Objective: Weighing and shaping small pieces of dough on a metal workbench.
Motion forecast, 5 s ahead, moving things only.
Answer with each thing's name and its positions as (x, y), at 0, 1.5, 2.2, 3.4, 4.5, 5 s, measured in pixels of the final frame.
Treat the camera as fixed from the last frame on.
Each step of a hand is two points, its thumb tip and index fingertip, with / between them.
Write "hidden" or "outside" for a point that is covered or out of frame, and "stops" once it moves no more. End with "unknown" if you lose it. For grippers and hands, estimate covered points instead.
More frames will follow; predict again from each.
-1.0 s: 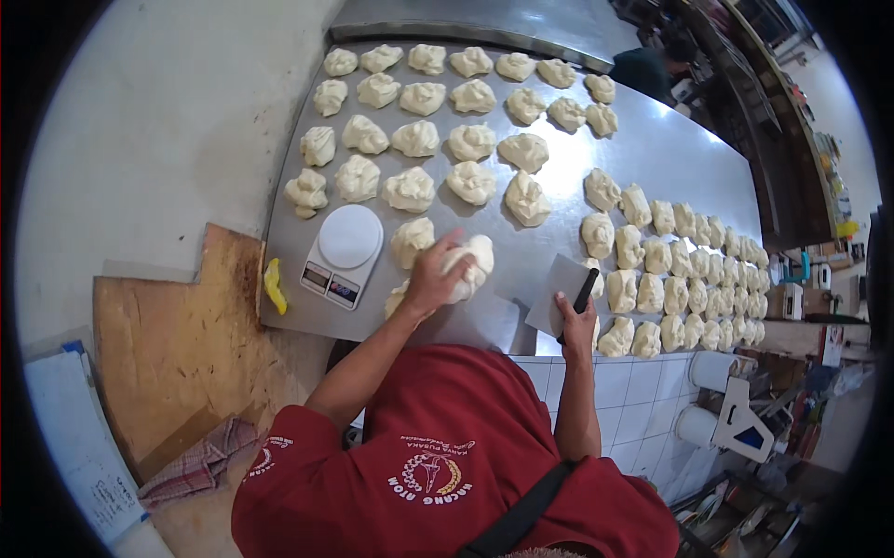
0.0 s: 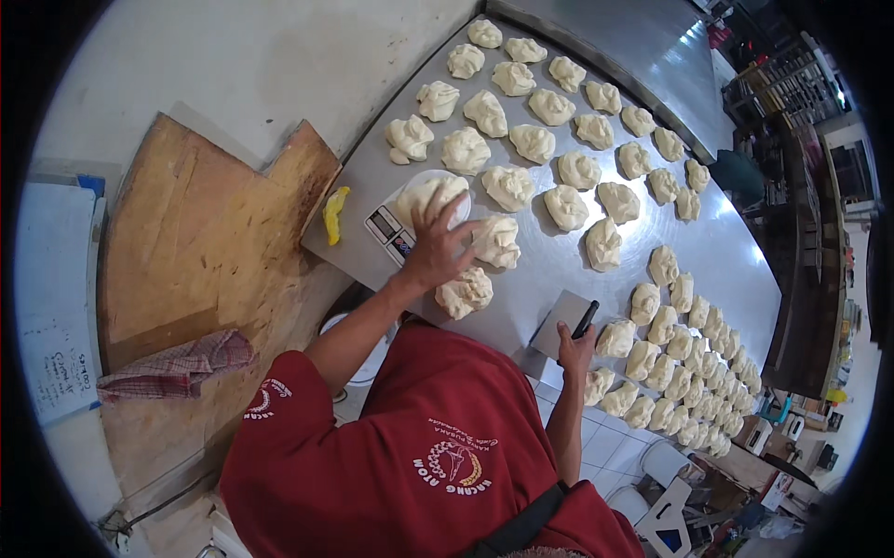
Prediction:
pale dough lump: (430, 199) (585, 325) (619, 340) stops
pale dough lump: (464, 292) (481, 304) (477, 300) (491, 293) (498, 268) (514, 252)
left hand: (477, 252)/(484, 224) (491, 328)/(505, 310) (507, 254)/(515, 231) (490, 312)/(498, 284) (507, 275)/(505, 241) (517, 294)/(516, 249)
right hand: (560, 327)/(577, 322) (604, 343)/(597, 309) (470, 324)/(485, 290) (490, 303)/(499, 280) (491, 275)/(509, 255) (507, 262)/(523, 246)

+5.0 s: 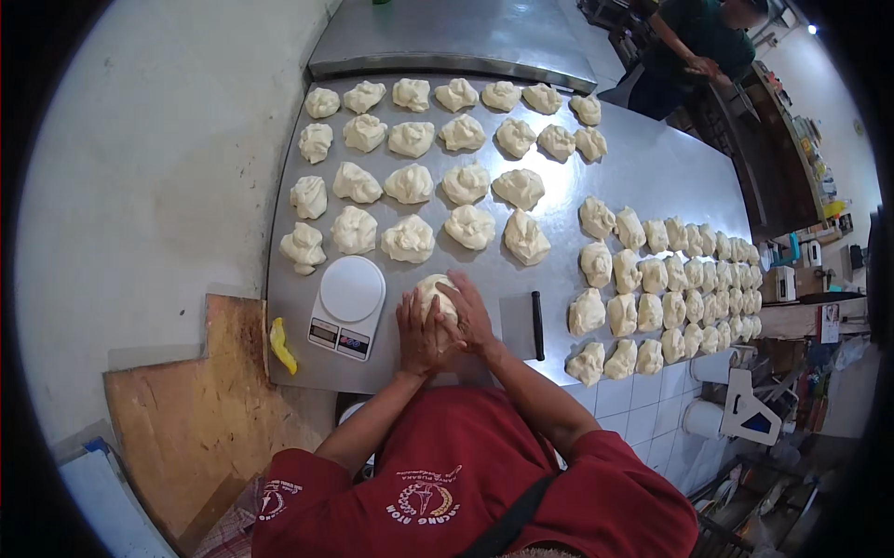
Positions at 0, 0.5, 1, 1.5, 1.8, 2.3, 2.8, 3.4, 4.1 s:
pale dough lump: (437, 303) (439, 313) (450, 321) (447, 330) (441, 327) (444, 325) (444, 325) hidden hidden
left hand: (465, 333)/(440, 297) (439, 320)/(434, 301) (421, 326)/(412, 293) (469, 325)/(465, 288) (466, 329)/(465, 291) (501, 330)/(501, 307) (631, 376)/(644, 361) (702, 367)/(711, 359) (708, 346)/(714, 337)
right hand: (439, 312)/(445, 289) (442, 322)/(447, 301) (424, 319)/(428, 292) (495, 347)/(499, 332) (549, 364)/(575, 352) (618, 361)/(641, 346) (670, 348)/(684, 336) (702, 340)/(706, 333) (734, 323)/(745, 320)

